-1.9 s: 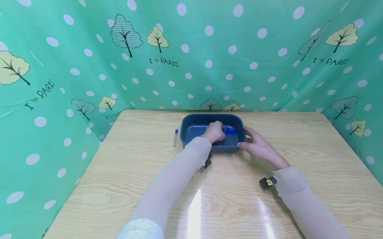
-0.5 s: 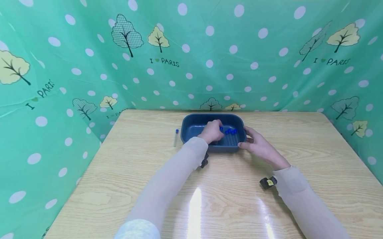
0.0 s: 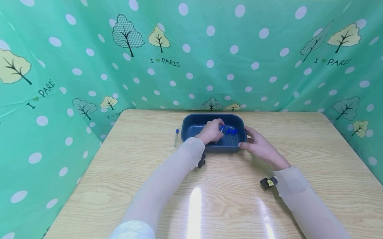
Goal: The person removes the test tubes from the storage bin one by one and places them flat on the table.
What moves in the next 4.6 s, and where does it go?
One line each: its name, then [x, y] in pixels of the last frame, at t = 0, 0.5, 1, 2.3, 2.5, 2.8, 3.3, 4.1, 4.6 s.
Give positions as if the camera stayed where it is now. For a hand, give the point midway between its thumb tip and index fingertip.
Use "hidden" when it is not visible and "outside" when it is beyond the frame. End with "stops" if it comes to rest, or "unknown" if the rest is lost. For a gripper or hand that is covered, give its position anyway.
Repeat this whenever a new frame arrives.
clear test tube with blue cap: [221, 131] [219, 128] [218, 127] [211, 125] [210, 125] [207, 125] [202, 125] [189, 126] [181, 126]
left hand: [222, 130] [220, 127] [220, 125] [212, 123] [210, 123] [207, 123] [201, 123] [188, 125] [179, 125]

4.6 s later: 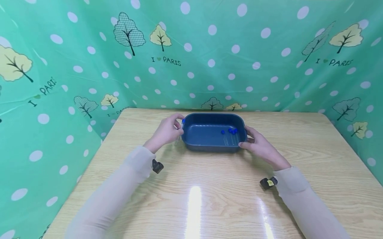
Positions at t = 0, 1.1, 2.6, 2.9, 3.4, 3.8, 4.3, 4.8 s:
clear test tube with blue cap: [181, 125] [173, 130] [171, 134] [171, 135] [172, 135] stops
left hand: [180, 124] [172, 128] [170, 131] stops

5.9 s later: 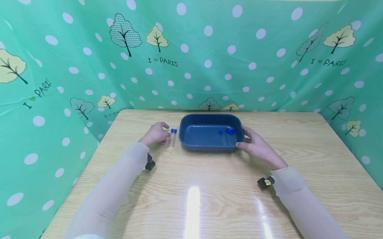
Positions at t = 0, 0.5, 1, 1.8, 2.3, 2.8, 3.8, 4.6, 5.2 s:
left hand: [166, 132] [168, 130] [171, 129] [181, 124] [188, 125] [195, 128] [208, 132] [215, 132] [219, 133]

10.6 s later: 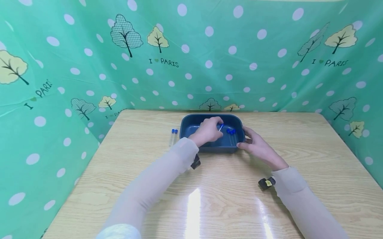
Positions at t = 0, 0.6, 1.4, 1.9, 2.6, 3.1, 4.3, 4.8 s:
clear test tube with blue cap: [219, 129] [215, 130] [209, 129] [204, 130] [197, 129] [191, 127] [176, 129] [172, 129]
left hand: [221, 128] [216, 128] [209, 129] [204, 128] [197, 129] [191, 127] [176, 128] [172, 128]

